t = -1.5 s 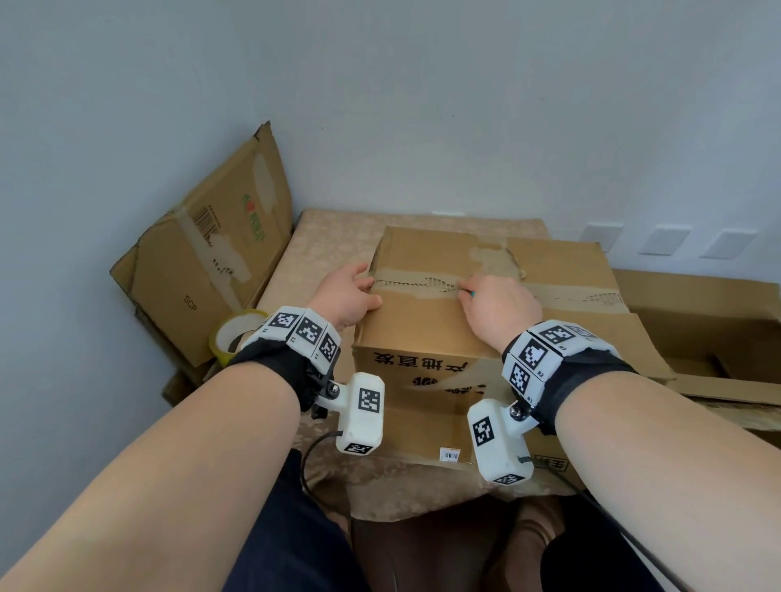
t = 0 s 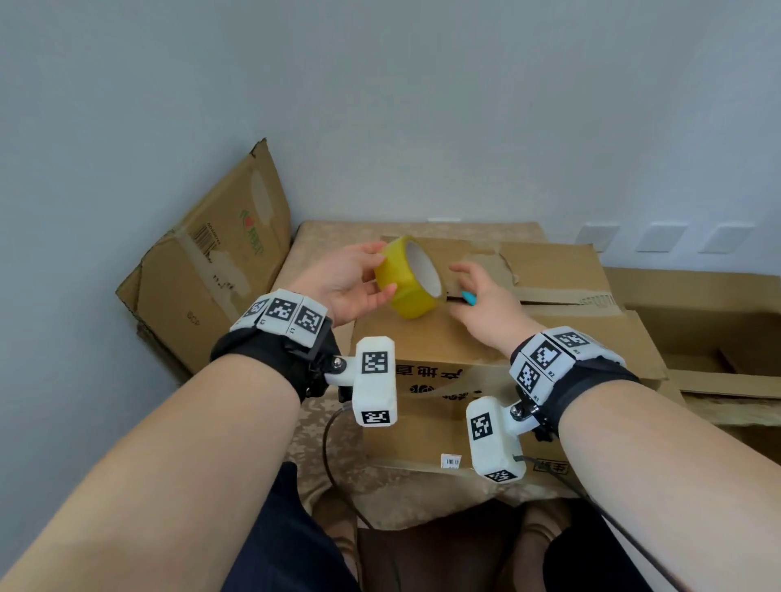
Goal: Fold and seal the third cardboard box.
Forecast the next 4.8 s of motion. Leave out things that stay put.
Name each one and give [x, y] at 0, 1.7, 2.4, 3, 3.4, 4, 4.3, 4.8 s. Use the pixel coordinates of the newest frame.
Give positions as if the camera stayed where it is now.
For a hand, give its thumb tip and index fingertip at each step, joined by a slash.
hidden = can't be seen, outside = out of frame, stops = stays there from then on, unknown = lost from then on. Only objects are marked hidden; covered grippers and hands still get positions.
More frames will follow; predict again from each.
yellow packing tape roll: [409, 277] [418, 262] [409, 260] [412, 259] [429, 260] [430, 257] [426, 258] [439, 256]
small blue cutter: [466, 298] [454, 283] hidden hidden hidden hidden hidden hidden
left hand: [384, 257]/[391, 246] [374, 255]/[382, 261] [364, 269]/[365, 270] [365, 262]/[376, 266] [389, 255]/[391, 261] [371, 268]/[377, 269] [360, 277]/[372, 287] [345, 275]/[362, 286]
right hand: [452, 304]/[449, 264] [413, 287]/[434, 266] [425, 286]/[438, 258] [427, 283]/[442, 254] [441, 282]/[455, 246] [453, 267]/[456, 252] [448, 267]/[449, 256] [468, 253]/[460, 245]

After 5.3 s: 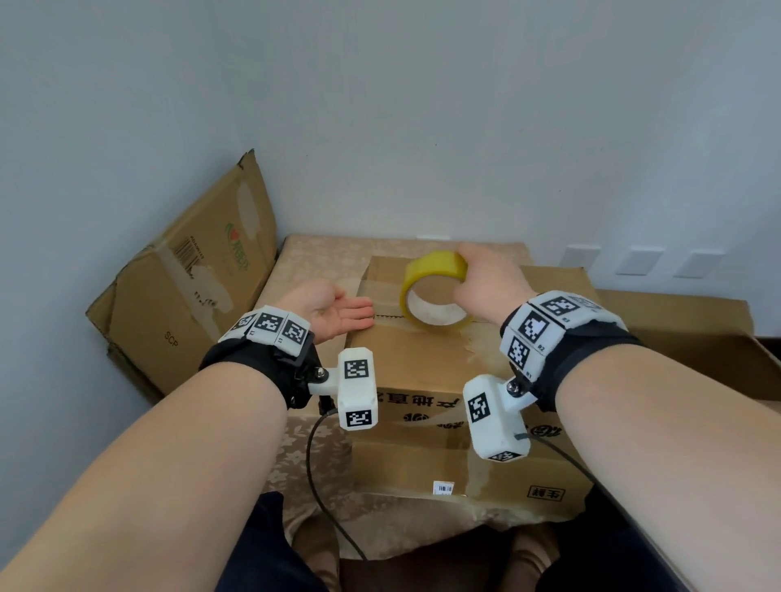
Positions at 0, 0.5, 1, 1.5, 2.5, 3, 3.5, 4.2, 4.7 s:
yellow packing tape roll: [437, 290] [429, 291] [413, 292] [414, 294] [417, 297] [417, 298] [419, 294] [420, 297] [446, 295]
left hand: [336, 298]/[354, 312] [304, 305]/[314, 303] [308, 335]/[301, 320] [332, 332]/[352, 344] [362, 317]/[389, 336] [377, 338]/[367, 281] [392, 350]/[377, 294] [389, 356]/[387, 304] [386, 354]/[385, 295]
right hand: [464, 288]/[450, 271] [464, 274]/[446, 267] [440, 266]/[425, 257] [434, 267]/[424, 259] [440, 272]/[430, 266] [452, 285]/[439, 277] [440, 307]/[449, 291] [444, 303]/[455, 294] [472, 298]/[470, 285]

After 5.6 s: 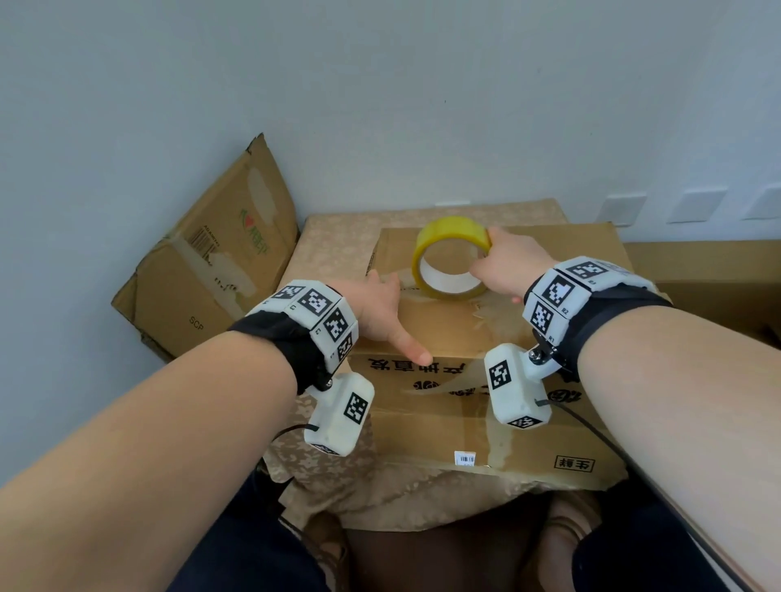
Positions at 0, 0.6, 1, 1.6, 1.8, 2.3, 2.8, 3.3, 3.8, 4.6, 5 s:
brown cardboard box with black Chinese print: [486, 341] [494, 339] [498, 337] [499, 337] [499, 335] [499, 337] [490, 337] [489, 336] [495, 341] [509, 341] [514, 341]
yellow packing tape roll: [451, 259] [451, 258] [447, 261] [498, 256] [501, 256] [501, 256] [476, 265] [482, 261] [497, 260] [532, 262] [547, 263]
left hand: [425, 365]/[400, 278] [428, 360]/[413, 267] [431, 364]/[422, 275] [429, 359]/[417, 263] [440, 358]/[440, 255] [438, 358]/[434, 262] [438, 361]/[431, 270] [447, 341]/[395, 275] [478, 330]/[419, 281] [499, 365]/[460, 289] [516, 366]/[460, 292]
right hand: [476, 263]/[478, 252] [476, 265]/[481, 247] [475, 264]/[479, 251] [531, 254]/[528, 249] [534, 264]/[537, 264] [537, 231]/[514, 229] [494, 233]/[484, 233] [508, 224]/[489, 233] [528, 223]/[505, 219] [565, 248]/[560, 234] [571, 272]/[598, 275]

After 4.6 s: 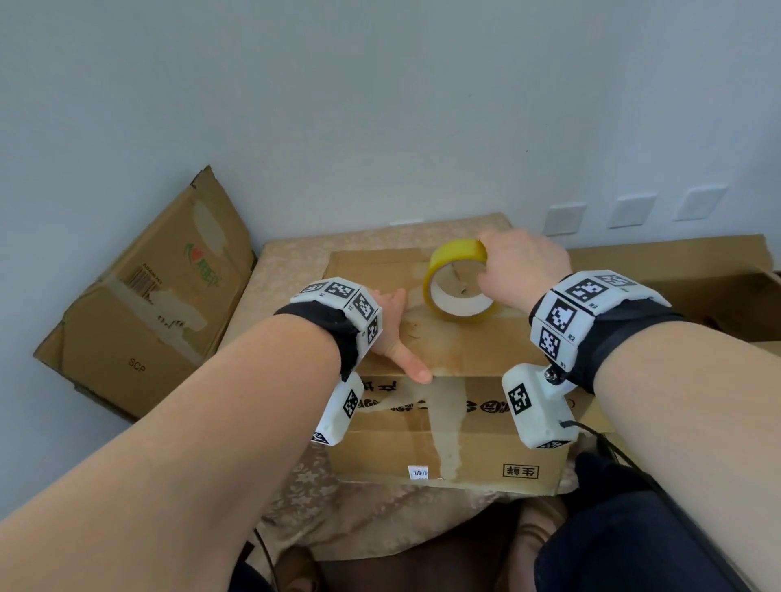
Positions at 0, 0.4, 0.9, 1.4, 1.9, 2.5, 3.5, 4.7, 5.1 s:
brown cardboard box with black Chinese print: [444, 359] [447, 360] [408, 366] [387, 370] [394, 373] [398, 373] [403, 368] stops
yellow packing tape roll: [461, 281] [478, 280] [433, 278] [421, 282] [447, 286] [521, 292] [525, 290] [557, 324] [553, 328]
left hand: [431, 385]/[399, 310] [442, 385]/[399, 313] [376, 377]/[359, 288] [390, 387]/[363, 335] [405, 390]/[400, 327] [404, 396]/[388, 301] [406, 394]/[424, 290] [409, 388]/[427, 282] [408, 387]/[427, 285]
right hand: [489, 266]/[485, 252] [499, 288]/[525, 288] [453, 283]/[487, 299] [444, 282]/[461, 308] [475, 285]/[473, 278] [558, 272]/[542, 260] [562, 285]/[563, 287] [598, 312]/[585, 301] [590, 314]/[574, 298]

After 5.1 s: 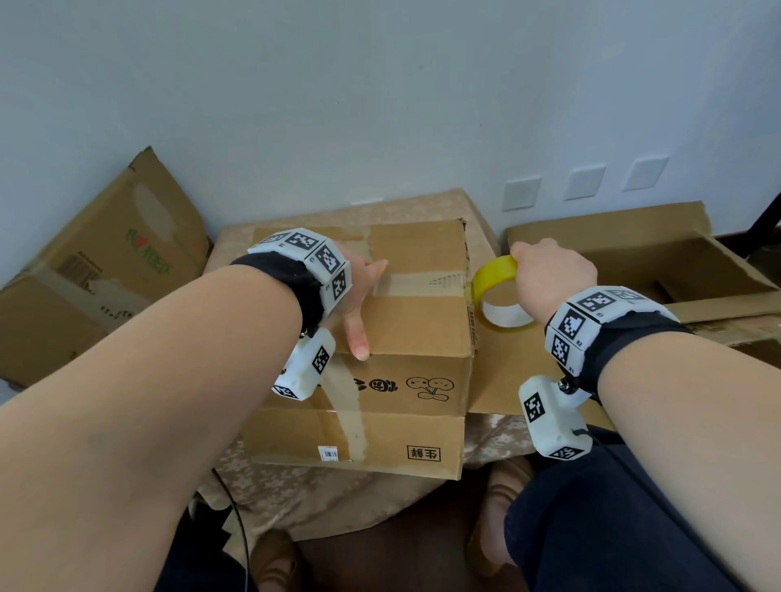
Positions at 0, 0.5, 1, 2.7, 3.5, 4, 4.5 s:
brown cardboard box with black Chinese print: [361, 339] [360, 340] [360, 339] [344, 350] [338, 347] [351, 351] [383, 319]
yellow packing tape roll: [505, 293] [492, 302] [490, 323] hidden hidden hidden hidden
left hand: [364, 358]/[382, 258] [364, 354]/[380, 258] [364, 355]/[380, 256] [200, 356]/[217, 307] [190, 343]/[231, 314] [230, 342]/[239, 324] [279, 251]/[270, 229]
right hand: [538, 277]/[524, 263] [517, 279]/[512, 271] [508, 300]/[499, 288] [340, 308]/[349, 314] [312, 300]/[310, 300] [443, 291]/[440, 300] [496, 290]/[496, 309]

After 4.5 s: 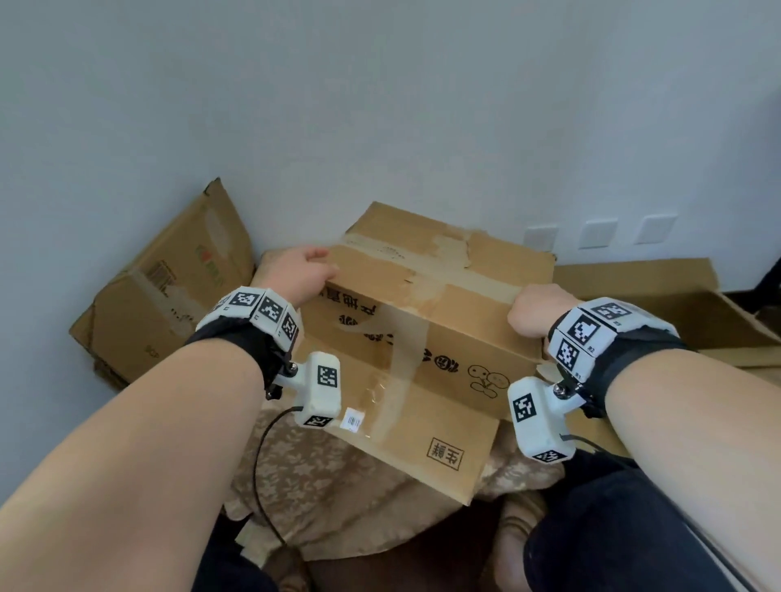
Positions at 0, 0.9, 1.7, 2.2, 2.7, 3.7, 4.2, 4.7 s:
brown cardboard box with black Chinese print: [425, 336] [394, 307] [377, 317] [380, 310] [380, 313] [383, 319] stops
small blue cutter: hidden [495, 293] [439, 307] [431, 319] [431, 322] [438, 402] [437, 391] [435, 389]
left hand: [343, 270]/[332, 253] [405, 332]/[395, 303] [372, 324]/[374, 301] [404, 331]/[392, 293] [411, 345]/[401, 294] [410, 349]/[401, 293] [409, 350]/[399, 292] [388, 358]/[401, 293]
right hand: [525, 317]/[525, 334] [498, 304]/[479, 310] [429, 304]/[419, 306] [404, 322]/[417, 311] [405, 320]/[416, 309] [400, 377]/[415, 393] [394, 372]/[410, 388] [392, 369]/[414, 386]

